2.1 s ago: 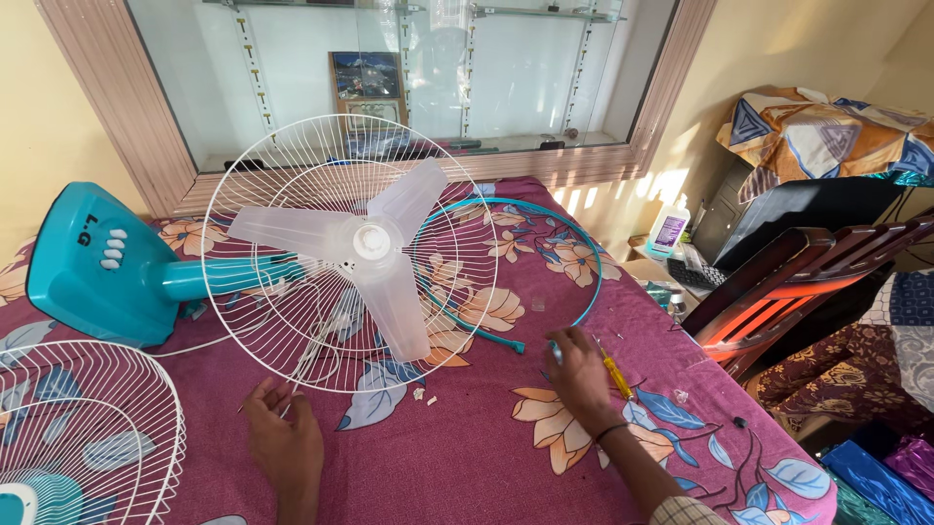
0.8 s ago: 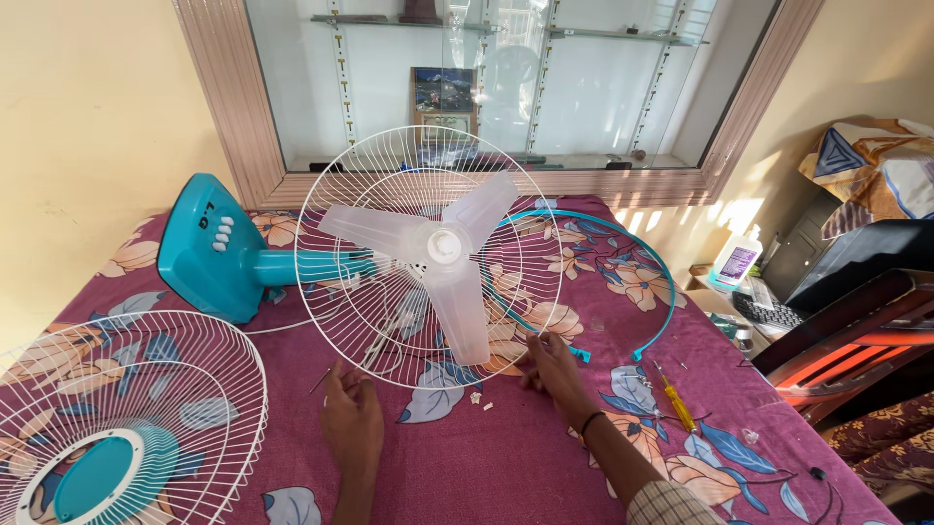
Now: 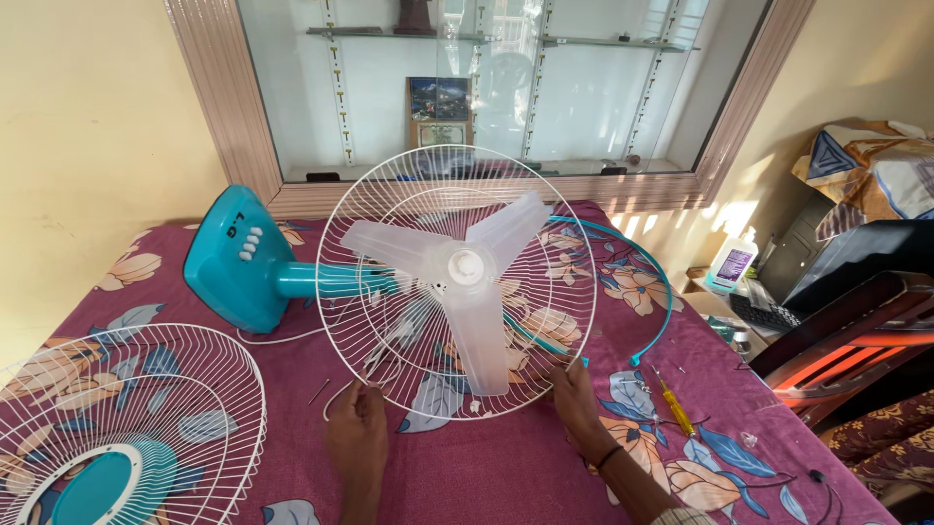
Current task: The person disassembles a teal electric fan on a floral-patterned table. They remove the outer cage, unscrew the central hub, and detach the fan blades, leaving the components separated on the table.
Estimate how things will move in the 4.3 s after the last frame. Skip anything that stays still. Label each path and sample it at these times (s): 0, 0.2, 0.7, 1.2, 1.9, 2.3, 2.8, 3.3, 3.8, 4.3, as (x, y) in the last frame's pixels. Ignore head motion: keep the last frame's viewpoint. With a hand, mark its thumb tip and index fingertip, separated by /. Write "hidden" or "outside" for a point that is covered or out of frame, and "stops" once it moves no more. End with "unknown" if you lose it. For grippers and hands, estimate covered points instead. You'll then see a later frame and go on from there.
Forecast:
teal table fan with white rear cage and translucent blades: (423, 276) (434, 282) (453, 302) (476, 314) (473, 306) (481, 312) (480, 309) (462, 317) (457, 309) (449, 312)
white round hub nut: (466, 267) (475, 274) (499, 300) (526, 314) (522, 307) (526, 313) (525, 309) (506, 321) (500, 310) (492, 313)
left hand: (373, 390)/(375, 383) (379, 394)/(377, 391) (390, 406)/(391, 436) (383, 400)/(378, 436) (423, 375)/(414, 366) (514, 334)/(505, 308) (523, 342)/(490, 277) (510, 339)/(470, 282) (476, 333)/(443, 280) (451, 354)/(427, 301)
right hand: (551, 368)/(547, 370) (569, 379)/(555, 379) (610, 400)/(599, 390) (627, 412)/(628, 403) (594, 405)/(598, 391) (564, 433)/(566, 420) (564, 455)/(560, 429) (554, 470)/(552, 442) (530, 476)/(533, 435) (530, 453)/(533, 436)

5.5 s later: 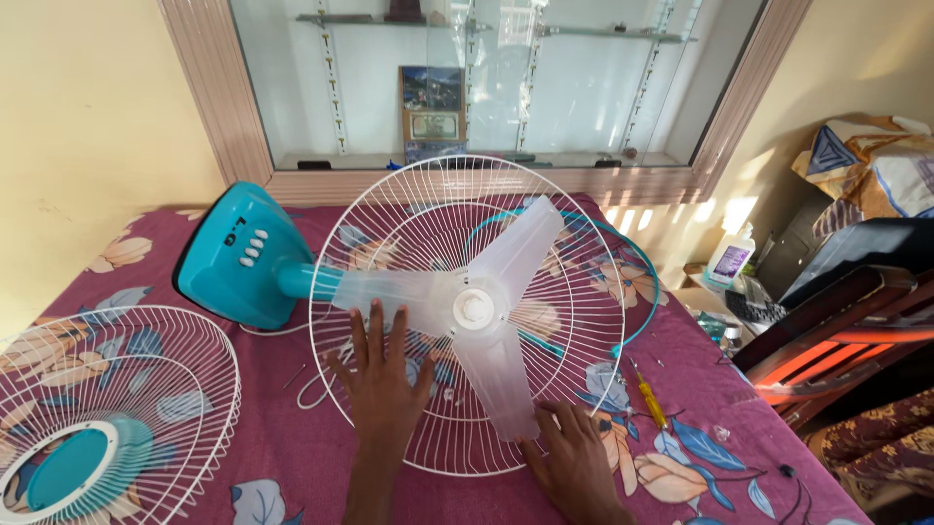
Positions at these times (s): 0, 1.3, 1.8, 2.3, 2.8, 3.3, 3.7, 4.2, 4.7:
left hand: (433, 352)/(401, 310) (420, 333)/(382, 302) (475, 342)/(425, 281) (473, 351)/(423, 295) stops
right hand: (523, 444)/(537, 414) (522, 415)/(521, 406) (524, 396)/(522, 382) (488, 327)/(486, 290) (484, 348)/(479, 302) (463, 333)/(461, 298) (455, 327)/(453, 291) (441, 324)/(454, 302) (479, 347)/(507, 324)

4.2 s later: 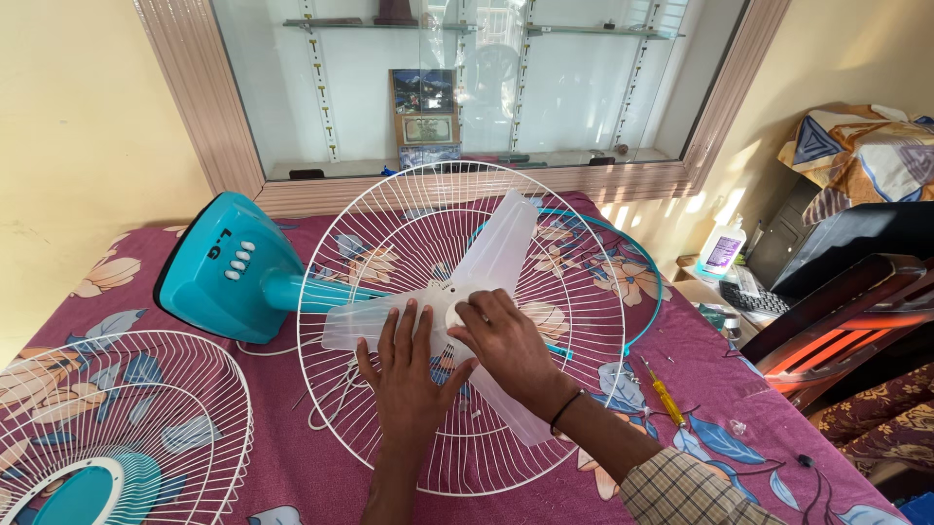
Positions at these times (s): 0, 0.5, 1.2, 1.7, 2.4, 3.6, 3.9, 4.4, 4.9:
left hand: (479, 366)/(426, 311) (477, 362)/(425, 311) (455, 347)/(430, 310) (474, 342)/(456, 305) (498, 327)/(451, 311) (493, 309)/(453, 330) (494, 308)/(462, 331) (494, 311)/(455, 332) (492, 320)/(455, 326)
right hand: (449, 335)/(461, 312) (488, 356)/(514, 331) (509, 363)/(522, 359) stops

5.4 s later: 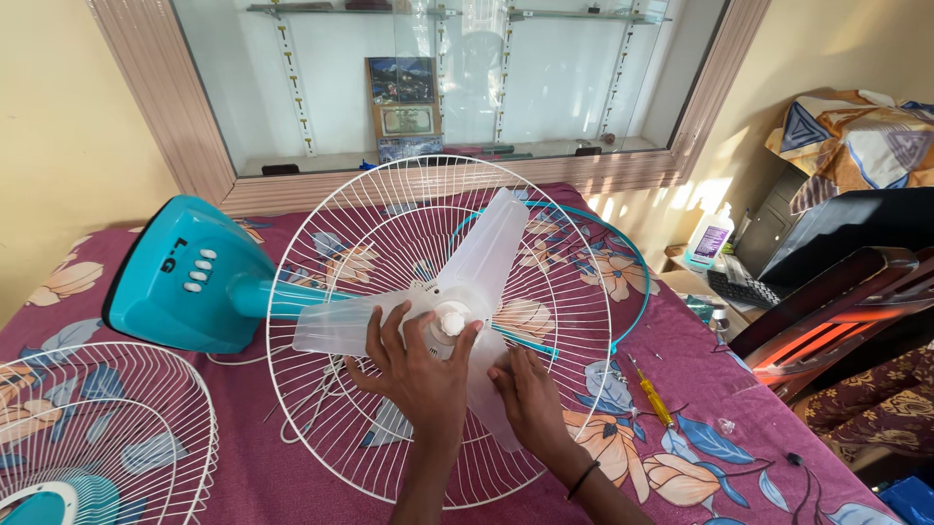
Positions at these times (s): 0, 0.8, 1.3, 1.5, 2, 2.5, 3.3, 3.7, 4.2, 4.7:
left hand: (480, 326)/(427, 320) (470, 324)/(444, 316) (465, 338)/(450, 312) (475, 336)/(433, 305) (475, 323)/(432, 323) (473, 326)/(443, 330) (475, 346)/(428, 311) (475, 328)/(433, 320) (470, 331)/(441, 320) (461, 341)/(447, 310)

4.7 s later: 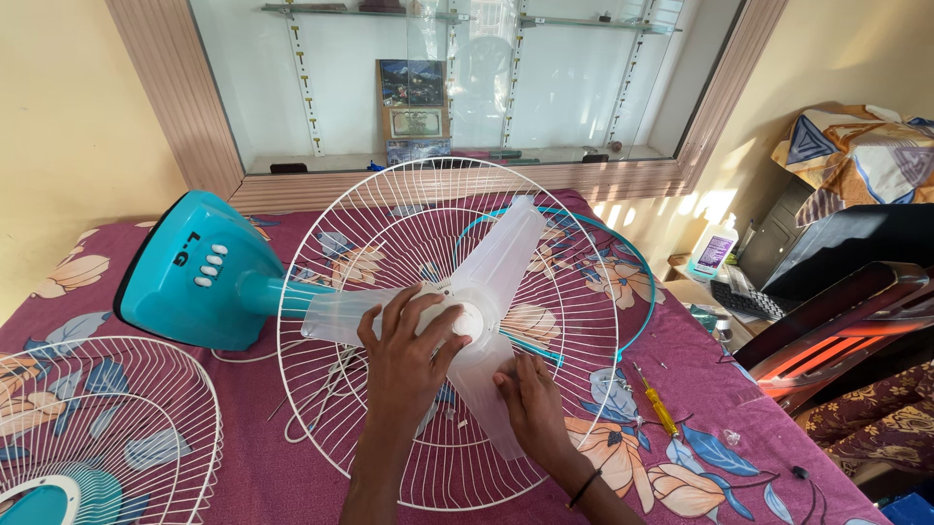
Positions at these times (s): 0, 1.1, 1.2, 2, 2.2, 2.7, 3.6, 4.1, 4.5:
left hand: (469, 345)/(456, 314) (469, 339)/(456, 316) (467, 339)/(456, 314) (484, 335)/(439, 325) (480, 334)/(444, 322) (454, 345)/(456, 301) (479, 332)/(464, 309) (486, 340)/(429, 293) (482, 332)/(444, 321)

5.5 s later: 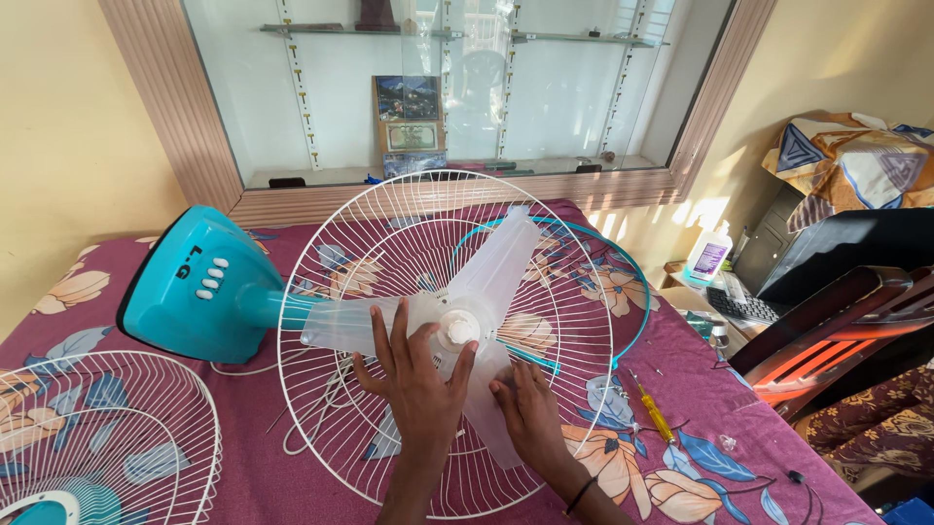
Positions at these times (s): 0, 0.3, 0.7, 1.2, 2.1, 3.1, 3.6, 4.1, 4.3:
left hand: (471, 344)/(433, 326) (447, 352)/(446, 315) (441, 343)/(422, 322) (481, 346)/(450, 317) (462, 338)/(437, 322) (466, 339)/(432, 323) (447, 353)/(449, 312) (473, 346)/(449, 333) (472, 348)/(459, 322)

